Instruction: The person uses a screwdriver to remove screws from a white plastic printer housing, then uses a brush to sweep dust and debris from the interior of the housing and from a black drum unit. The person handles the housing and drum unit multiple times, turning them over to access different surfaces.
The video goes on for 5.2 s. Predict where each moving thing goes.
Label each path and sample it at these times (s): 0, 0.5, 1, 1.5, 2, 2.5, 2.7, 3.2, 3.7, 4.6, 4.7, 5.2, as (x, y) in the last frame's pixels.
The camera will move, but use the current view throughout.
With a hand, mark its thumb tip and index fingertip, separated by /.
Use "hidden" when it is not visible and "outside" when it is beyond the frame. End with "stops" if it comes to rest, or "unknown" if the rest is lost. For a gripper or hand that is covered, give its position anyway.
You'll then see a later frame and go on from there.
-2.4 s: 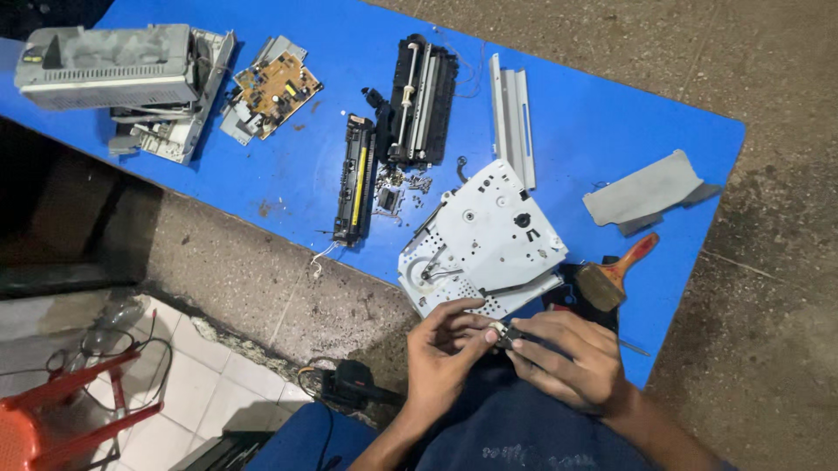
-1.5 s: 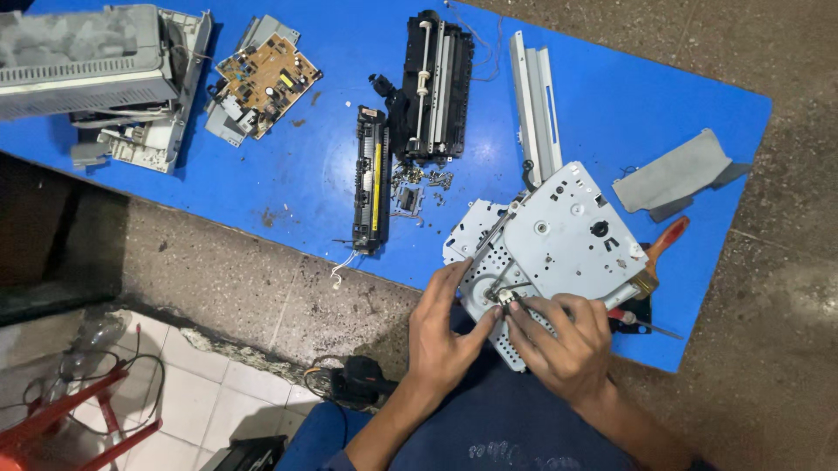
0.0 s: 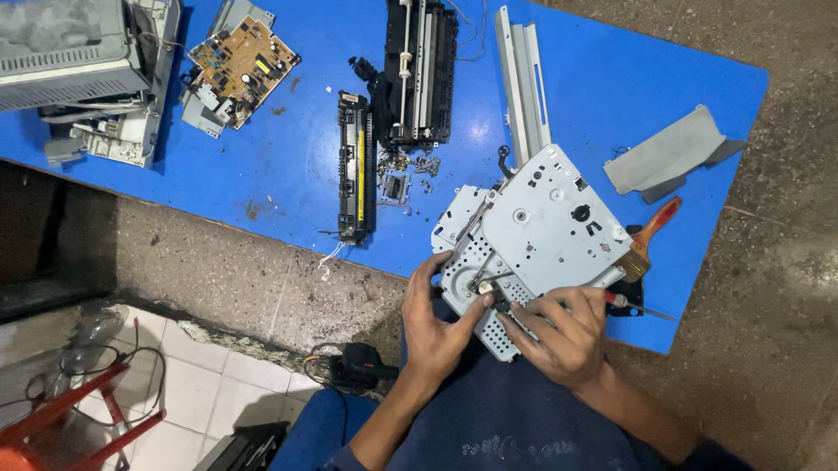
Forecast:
red-handled screwdriver: (623, 302) (623, 302) (623, 302) (623, 302) (623, 302) (623, 302) (623, 302) (623, 302) (623, 302) (649, 289) (653, 288) (669, 280)
left hand: (489, 298)/(446, 252) (487, 299)/(446, 252) (490, 295)/(447, 246) (495, 295)/(447, 249) (500, 298)/(450, 248) (492, 303)/(450, 248) (492, 301)/(450, 248) (497, 298)/(447, 247) (494, 294)/(446, 248) (501, 310)/(444, 268) (547, 347)/(521, 351) (573, 291)/(562, 271)
right hand: (503, 317)/(516, 308) (501, 317)/(515, 310) (516, 312)/(513, 293) (515, 316)/(509, 292) (506, 314)/(512, 300) (507, 319)/(514, 295) (512, 314)/(517, 300) (511, 312)/(514, 305) (507, 322)/(507, 297) (603, 316)/(594, 287) (598, 304)/(591, 283) (720, 303)/(751, 262)

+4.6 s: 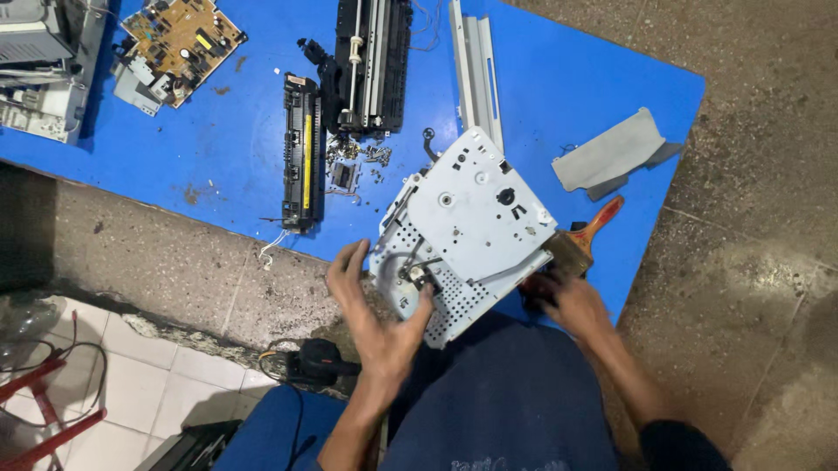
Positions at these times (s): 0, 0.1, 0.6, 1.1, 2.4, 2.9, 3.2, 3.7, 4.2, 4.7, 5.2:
red-handled screwdriver: (605, 283) (611, 283) (638, 281) (690, 278) (611, 268) (584, 254) (578, 250) (642, 286) (505, 351) (492, 349) (498, 338)
left hand: (424, 289)/(364, 245) (462, 324)/(426, 324) (517, 281)/(508, 261) (540, 285)/(536, 277) (441, 357)/(443, 340) (392, 306)/(399, 291) (383, 296)/(391, 286) (397, 365)/(382, 301) (397, 401)/(455, 326) (450, 363)/(441, 323) (457, 345)/(444, 319)
right hand: (542, 305)/(536, 277) (539, 294)/(534, 273) (642, 291)/(670, 253) (734, 283)/(779, 256) (657, 283)/(695, 253) (621, 271)/(676, 256) (619, 268)/(679, 252) (699, 329)/outside (479, 378)/(506, 425) (470, 384)/(487, 403) (511, 381)/(435, 366)

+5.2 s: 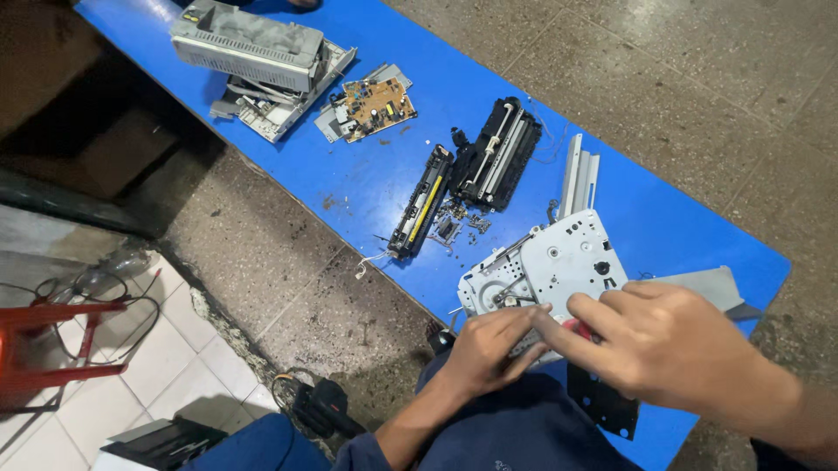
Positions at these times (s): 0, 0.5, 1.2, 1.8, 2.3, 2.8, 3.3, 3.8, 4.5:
red-handled screwdriver: (576, 331) (546, 321) (546, 314) (547, 321) (541, 315) (547, 326) (545, 328) (604, 329) (618, 361)
left hand: (530, 347)/(533, 314) (534, 328)/(530, 306) (534, 335)/(530, 308) (538, 326)/(541, 313) (541, 331)/(538, 315) (544, 331)/(547, 314) (558, 330)/(515, 260) (557, 336)/(506, 264) (497, 300)/(478, 272)
right hand: (584, 351)/(538, 316) (560, 357)/(554, 312) (565, 345)/(582, 317) (589, 364)/(560, 329) (565, 349)/(576, 330) (556, 363)/(568, 342) (577, 369)/(571, 343) (628, 361)/(636, 320) (608, 359)/(625, 349)

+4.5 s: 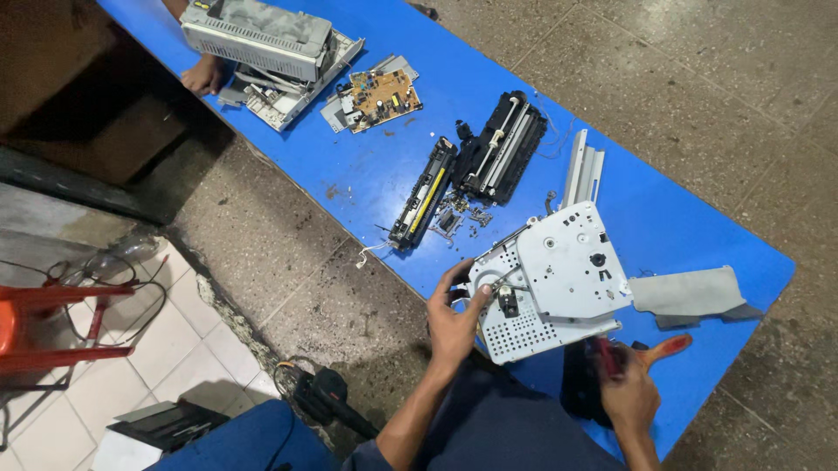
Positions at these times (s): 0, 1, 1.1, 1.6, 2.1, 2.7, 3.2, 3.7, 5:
grey metal printer chassis: (547, 284) (544, 291) (544, 291) (569, 364) (533, 331) (537, 307) (520, 302) (533, 308) (536, 310)
red-handled screwdriver: (608, 356) hidden hidden (588, 318) stops
left hand: (488, 286)/(471, 258) (482, 302)/(475, 262) (486, 306)/(477, 268) (569, 444)/(560, 400) (465, 335)/(461, 332) (489, 289)/(494, 288) (480, 277)/(457, 266) (514, 303)/(463, 277) (518, 313)/(479, 279)
right hand: (598, 353)/(615, 344) (577, 336)/(580, 319) (575, 341)/(578, 321) (633, 397)/(601, 368) (601, 364)/(574, 357) (612, 346)/(594, 335) (599, 344)/(568, 333) (608, 338)/(569, 342) (554, 311)/(592, 269)

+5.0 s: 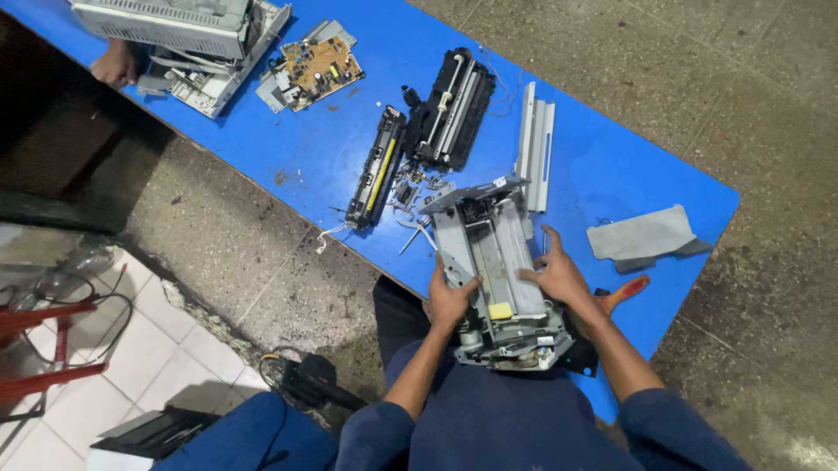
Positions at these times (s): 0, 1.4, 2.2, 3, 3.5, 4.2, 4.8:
grey metal printer chassis: (498, 275) (486, 262) (478, 260) (479, 272) (475, 274) stops
wooden paintbrush with red-orange handle: (613, 300) (613, 300) (589, 303) (523, 253) (512, 235) (498, 231) (462, 226)
left hand: (480, 279)/(439, 252) (467, 264)/(436, 222) (455, 261)/(426, 216) (456, 272)/(429, 220) stops
right hand: (515, 273)/(546, 227) (495, 283)/(518, 252) (573, 304)/(587, 305) (518, 260)/(525, 241) (498, 243)/(517, 237) (494, 243)/(492, 253) (475, 238)/(489, 218)

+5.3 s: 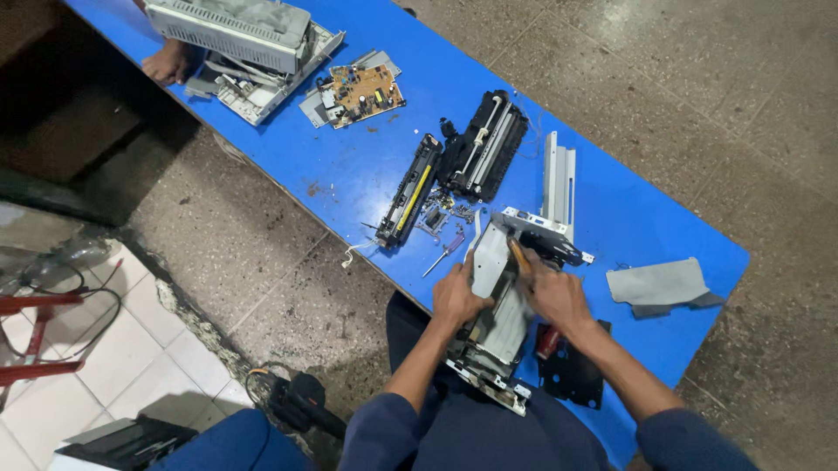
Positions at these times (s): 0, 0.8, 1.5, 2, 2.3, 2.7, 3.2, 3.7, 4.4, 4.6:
wooden paintbrush with red-orange handle: (522, 263) (544, 268) (568, 328) (616, 369) (684, 375) (684, 375) (684, 375) (684, 375) (684, 375) (615, 354)
left hand: (493, 303)/(468, 246) (492, 305)/(468, 250) (490, 304)/(465, 247) (493, 304)/(468, 248) (495, 308)/(469, 252) (497, 306)/(471, 250) (495, 305)/(469, 250) (557, 305)/(549, 266) (559, 302)/(555, 244) (544, 291)/(555, 241)
right hand: (527, 281)/(530, 248) (550, 277)/(537, 248) (578, 351)/(571, 330) (589, 330)/(594, 319) (543, 250)/(569, 214) (540, 242)/(560, 204) (557, 250)/(610, 215) (561, 248)/(578, 231) (585, 272)/(628, 239) (579, 362)/(606, 329)

